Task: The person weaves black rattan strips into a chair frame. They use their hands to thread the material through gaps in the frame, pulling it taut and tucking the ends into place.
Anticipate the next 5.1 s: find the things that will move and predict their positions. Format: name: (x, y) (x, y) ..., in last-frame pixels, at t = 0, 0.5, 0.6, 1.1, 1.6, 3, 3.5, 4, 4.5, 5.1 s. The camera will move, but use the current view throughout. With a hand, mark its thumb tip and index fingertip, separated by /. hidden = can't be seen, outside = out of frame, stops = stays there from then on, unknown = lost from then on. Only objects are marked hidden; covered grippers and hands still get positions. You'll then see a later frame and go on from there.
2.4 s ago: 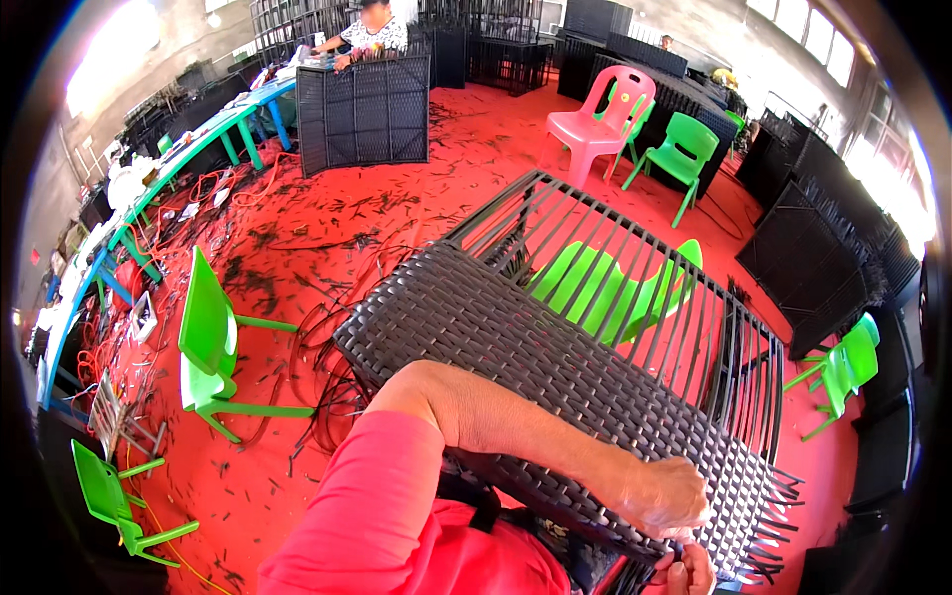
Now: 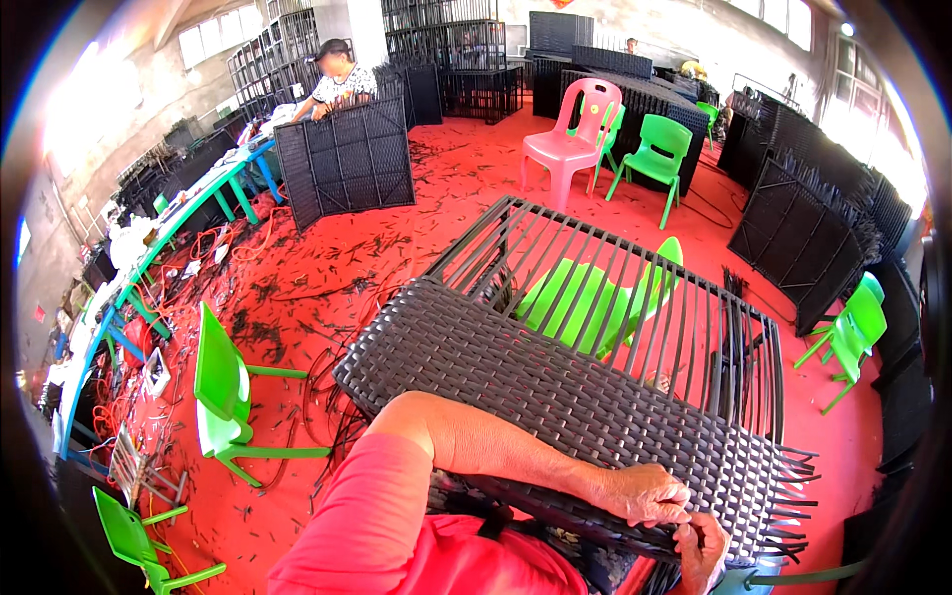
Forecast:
long black rattan strip: (687, 519) (687, 520) (686, 520) (691, 516) (690, 510) (839, 444) (775, 436) (776, 434) (775, 433) (765, 424)
left hand: (687, 517)/(660, 514) (688, 517)/(659, 514) (686, 518)/(659, 514) (692, 512)/(665, 511) (698, 504)/(668, 508) (764, 426)/(765, 422) (766, 420)/(776, 412) (769, 417)/(778, 418) (772, 425)/(767, 413) (757, 420)/(748, 414)
right hand: (687, 521)/(684, 519) (684, 525)/(685, 521) (683, 525)/(684, 521) (686, 520)/(687, 516) (693, 517)/(691, 515) (847, 455)/(848, 452) (784, 439)/(780, 439) (784, 440)/(776, 441) (781, 438)/(777, 437) (812, 395)/(805, 397)

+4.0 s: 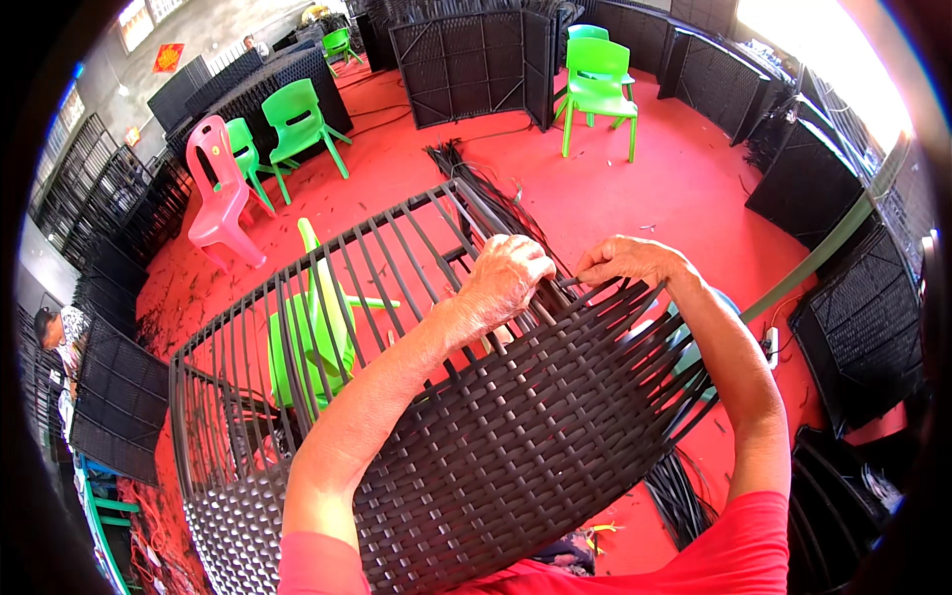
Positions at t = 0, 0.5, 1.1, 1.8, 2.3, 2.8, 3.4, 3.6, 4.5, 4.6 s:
long black rattan strip: (565, 283) (560, 285) (535, 296) (525, 305) (482, 320) (483, 329) (447, 341) (445, 345) (397, 368) (391, 368)
left hand: (536, 279)/(548, 270) (546, 285)/(530, 276) (517, 305)/(503, 307) (510, 310)/(508, 300) (467, 313)/(463, 317) (469, 333)/(466, 326) (432, 351)/(427, 341) (431, 354)/(427, 343) (382, 367)/(381, 363) (371, 364)/(373, 364)
right hand: (583, 277)/(577, 280) (573, 284)/(572, 280) (543, 236)/(543, 239) (535, 298)/(540, 293) (488, 313)/(492, 317) (486, 316)/(497, 313) (452, 334)/(471, 335) (448, 337)/(465, 333) (403, 369)/(418, 365) (394, 369)/(402, 357)

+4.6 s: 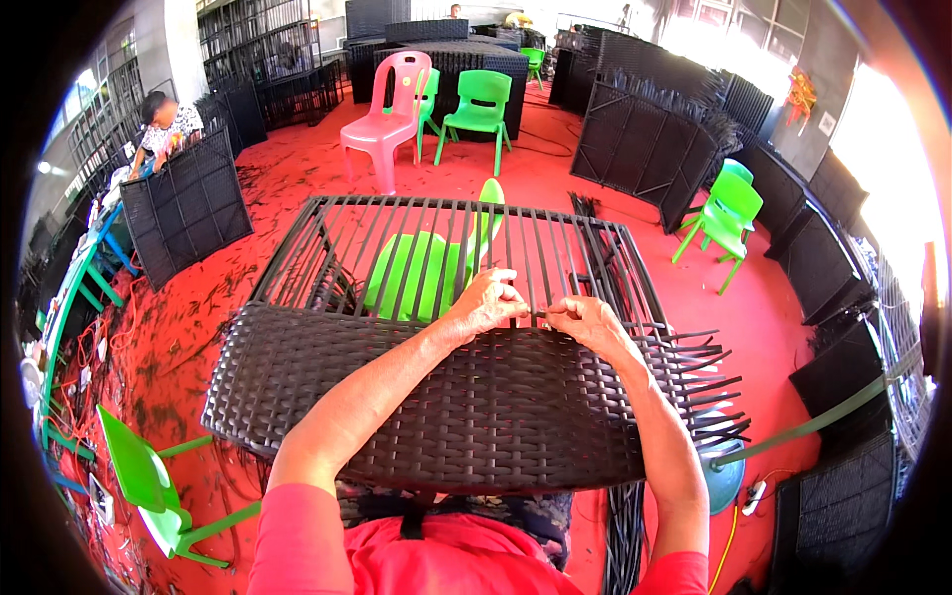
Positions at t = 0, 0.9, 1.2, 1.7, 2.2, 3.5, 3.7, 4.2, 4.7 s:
long black rattan strip: (537, 314) (492, 306) (471, 304) (473, 311) (466, 309) (403, 306) (397, 310) (356, 299) (353, 302)
left hand: (521, 304)/(517, 306) (480, 294)/(474, 297) (455, 303)/(450, 306) (453, 313)/(459, 302) (449, 308)/(446, 302) (379, 302)/(382, 301) (384, 305)/(389, 304) (344, 288)/(347, 293) (335, 290)/(332, 293)
right hand: (551, 311)/(551, 310) (510, 298)/(511, 296) (487, 303)/(489, 310) (489, 304)/(495, 319) (479, 302)/(481, 300) (411, 292)/(416, 310) (404, 306)/(414, 317) (369, 296)/(380, 307) (360, 290)/(367, 290)

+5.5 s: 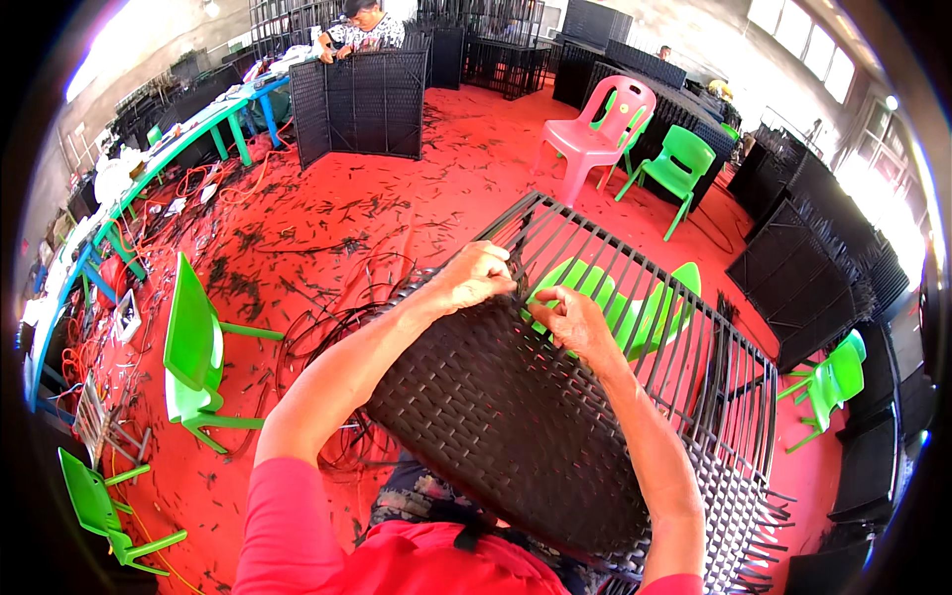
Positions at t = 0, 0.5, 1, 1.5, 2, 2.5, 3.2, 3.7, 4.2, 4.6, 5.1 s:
long black rattan strip: (522, 302) (501, 294) (479, 274) (470, 277) (470, 263) (479, 279) (481, 272) (422, 241) (340, 163) (509, 298) (573, 344)
left hand: (512, 285)/(501, 285) (483, 281)/(477, 280) (463, 247)/(459, 248) (443, 242)/(444, 249) (456, 236)/(460, 244) (466, 264)/(455, 261) (470, 256)/(469, 258) (361, 182)/(364, 192) (176, 107)/(199, 96) (442, 274)/(448, 249) (413, 237)/(420, 235)
right hand: (536, 302)/(538, 300) (514, 289)/(518, 304) (503, 263)/(501, 265) (537, 244)/(527, 245) (479, 265)/(473, 270) (497, 268)/(496, 285) (483, 269)/(484, 282) (507, 265)/(505, 256) (429, 244)/(439, 250) (223, 306)/(225, 291) unknown

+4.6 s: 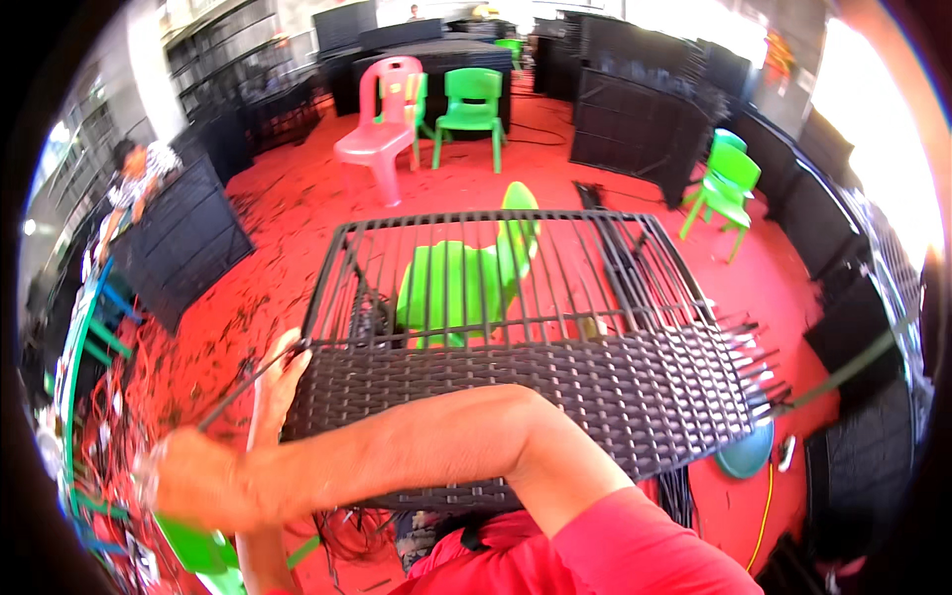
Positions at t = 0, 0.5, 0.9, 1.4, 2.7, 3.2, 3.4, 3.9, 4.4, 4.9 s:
long black rattan strip: (350, 341) (444, 327) (470, 325) (500, 328) (564, 321) (598, 335) (596, 336) (609, 333) stops
left hand: (296, 356)/(289, 332) (260, 341)/(266, 334) (149, 363)/(158, 355) (113, 386)/(119, 379) (528, 334)/(528, 323) (598, 349)/(595, 336) (596, 354)/(598, 334) (608, 362)/(607, 332) (613, 371)/(618, 336) (615, 378)/(621, 346)

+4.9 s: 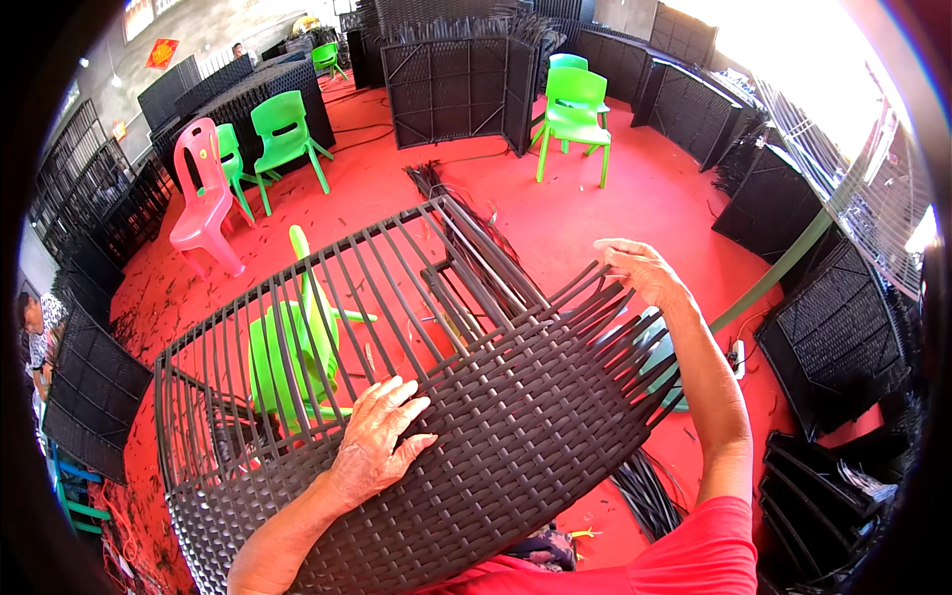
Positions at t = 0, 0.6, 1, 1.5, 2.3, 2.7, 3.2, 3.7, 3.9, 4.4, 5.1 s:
long black rattan strip: (416, 382) (416, 386) (416, 386) (416, 386) (295, 441) (285, 450) (270, 454) (248, 473) (256, 463) stops
left hand: (432, 436)/(425, 398) (440, 445)/(430, 397) (443, 453)/(436, 406) (436, 451)/(427, 405) (339, 455)/(307, 419) (337, 469)/(306, 433) (277, 483)/(251, 451) (112, 459)/(120, 451) (149, 464)/(159, 459) (160, 498)/(170, 481) (172, 491)/(169, 479)
right hand: (609, 250)/(600, 243) (484, 387)/(490, 329) (490, 388)/(500, 336) (481, 409)/(480, 356) (428, 409)/(411, 365) (435, 414)/(418, 374) (430, 406)/(415, 369) (441, 404)/(426, 367) (437, 403)/(419, 368) (444, 403)/(425, 369) (436, 398)/(416, 367)

